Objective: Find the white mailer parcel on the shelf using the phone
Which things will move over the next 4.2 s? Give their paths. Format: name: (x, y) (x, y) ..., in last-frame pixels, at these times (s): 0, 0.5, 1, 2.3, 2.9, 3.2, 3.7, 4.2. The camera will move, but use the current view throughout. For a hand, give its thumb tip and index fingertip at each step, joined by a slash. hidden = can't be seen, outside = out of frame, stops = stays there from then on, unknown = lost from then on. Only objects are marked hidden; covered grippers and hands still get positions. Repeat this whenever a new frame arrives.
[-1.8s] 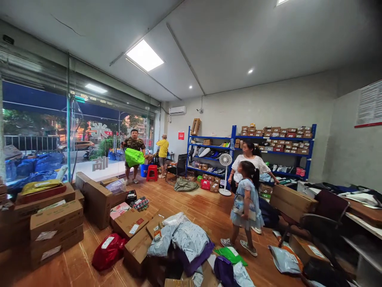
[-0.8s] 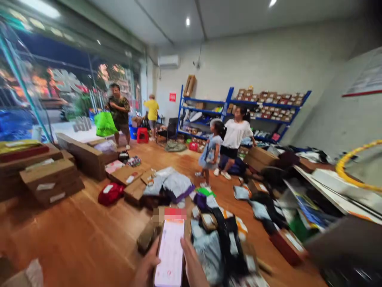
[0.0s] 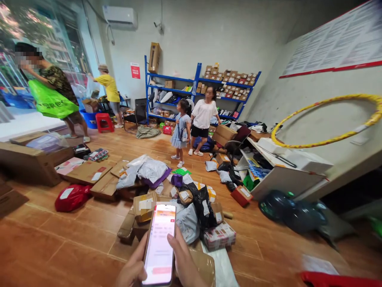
smartphone: (161, 243) (161, 240) (159, 243) (157, 248) (155, 251) (156, 251) (156, 253) (160, 251)
left hand: (143, 274)/(152, 228) (150, 268)/(154, 223) (145, 271)/(152, 225) (143, 285)/(149, 229) (141, 285)/(148, 232) (141, 286)/(146, 233) (141, 286)/(145, 234) (146, 284)/(147, 235)
right hand: (170, 232)/(163, 221) (166, 252)/(162, 227) (159, 261)/(161, 227) (170, 224)/(161, 230) (166, 236)/(160, 235) (168, 232)/(160, 234) (162, 243)/(159, 233) (175, 233)/(162, 231)

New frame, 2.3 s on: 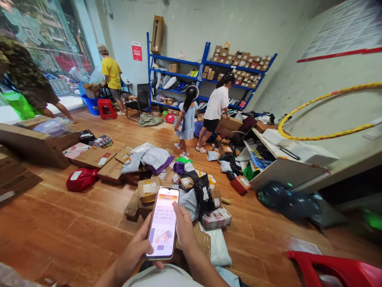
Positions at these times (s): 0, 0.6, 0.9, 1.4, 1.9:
right hand: (176, 203)/(166, 208) (172, 213)/(165, 213) (173, 211)/(165, 212) (167, 219)/(164, 211) (180, 211)/(167, 209)

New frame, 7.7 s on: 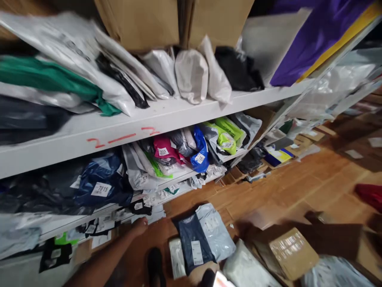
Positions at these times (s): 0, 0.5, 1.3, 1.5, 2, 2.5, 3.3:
smartphone: hidden (214, 259) (184, 216) (183, 211) (188, 210) (180, 210) (178, 210)
teal mailer parcel: (173, 190) (173, 190) (173, 190) (173, 190) (168, 194) (166, 196) (166, 199)
left hand: (150, 224)/(148, 225) (156, 233)/(157, 235) (163, 215)/(166, 213) (169, 212)/(173, 210) (167, 199)/(170, 198) (164, 198)/(168, 197) (162, 200)/(161, 198)

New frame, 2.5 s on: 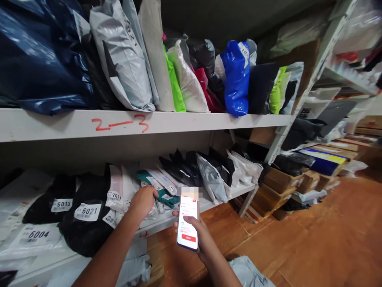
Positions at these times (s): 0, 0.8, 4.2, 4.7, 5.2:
black mailer parcel with white label: (173, 170) (173, 170) (178, 181) (170, 174) (170, 174)
left hand: (150, 194)/(159, 196) (145, 197)/(144, 197) (191, 181)/(188, 183) (201, 166)/(201, 166) (207, 180)/(205, 178)
right hand: (184, 216)/(181, 210) (178, 222)/(176, 212) unknown

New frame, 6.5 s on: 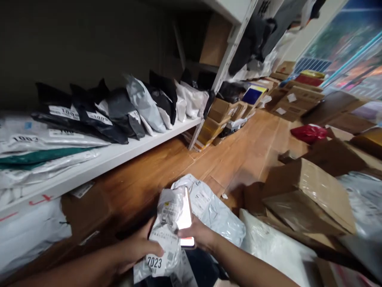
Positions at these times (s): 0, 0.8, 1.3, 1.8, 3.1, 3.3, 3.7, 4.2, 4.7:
smartphone: (185, 218) (192, 256) (191, 243) (193, 245) (189, 247) (189, 248) stops
white mailer parcel labeled 7023: (162, 238) (158, 260) (160, 260) stops
left hand: (163, 253)/(166, 218) (163, 264)/(158, 248) (161, 256)/(161, 250) (160, 257)/(163, 253) (165, 255)/(161, 253) (166, 255)/(162, 254) (168, 255)/(162, 255) (168, 256)/(162, 255) (171, 254)/(166, 254)
right hand: (175, 238)/(168, 218) (194, 267)/(187, 238) (197, 269)/(191, 231) (196, 269)/(193, 233) (191, 272)/(189, 237) (191, 272)/(189, 238) (192, 273)/(189, 239) stops

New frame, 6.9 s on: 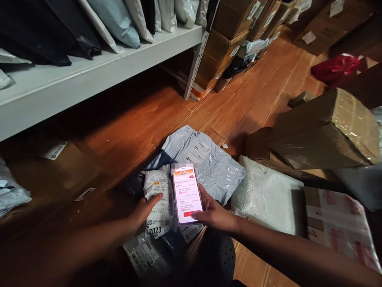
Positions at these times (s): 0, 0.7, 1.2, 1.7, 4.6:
right hand: (191, 218)/(187, 184) (191, 219)/(186, 185) (191, 222)/(185, 186) (191, 196)/(187, 189) unknown

